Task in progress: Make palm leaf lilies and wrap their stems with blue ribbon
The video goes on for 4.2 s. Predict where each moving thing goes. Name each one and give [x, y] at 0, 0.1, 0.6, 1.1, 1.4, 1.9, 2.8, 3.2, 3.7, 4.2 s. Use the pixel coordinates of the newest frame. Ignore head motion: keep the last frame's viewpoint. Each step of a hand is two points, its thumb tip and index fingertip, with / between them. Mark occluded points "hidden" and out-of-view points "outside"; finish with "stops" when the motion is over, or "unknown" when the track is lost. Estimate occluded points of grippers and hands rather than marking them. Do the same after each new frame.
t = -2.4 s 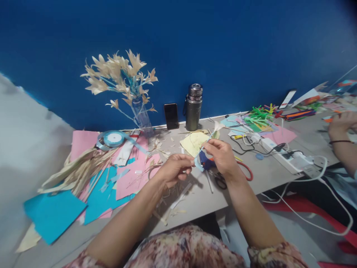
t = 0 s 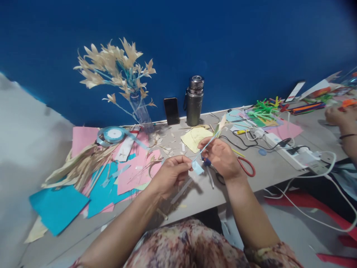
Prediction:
palm leaf lily with blue ribbon stem: [208, 144] [207, 144] [207, 148] [209, 150] [206, 148] [205, 152] [199, 151] [206, 151] [197, 150] [187, 139]
left hand: [196, 165]/[190, 168] [195, 164]/[189, 167] [201, 171]/[190, 169] [195, 178]/[196, 173] [195, 172]/[192, 168] [196, 176]/[195, 168] [190, 176]/[189, 176] [172, 169]/[172, 169] [187, 179]/[191, 185] [185, 173]/[187, 174]
right hand: [211, 146]/[203, 146] [206, 147]/[201, 148] [204, 148]/[202, 151] [208, 151]/[205, 151] [210, 146]/[202, 143] [205, 148]/[205, 152] [195, 156]/[190, 153] [195, 157]/[195, 164] [186, 167]/[184, 169] [180, 164]/[177, 163]

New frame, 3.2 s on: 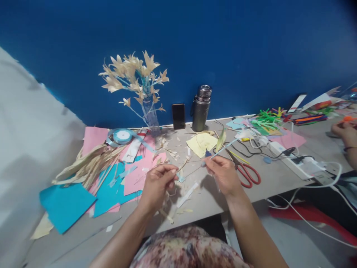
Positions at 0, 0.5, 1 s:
palm leaf lily with blue ribbon stem: [215, 155] [207, 153] [197, 143]
left hand: [182, 170]/[181, 171] [198, 181]/[200, 187] [195, 175]/[195, 176]
right hand: [204, 160]/[203, 167] [197, 169]/[194, 171] [190, 166]/[187, 165]

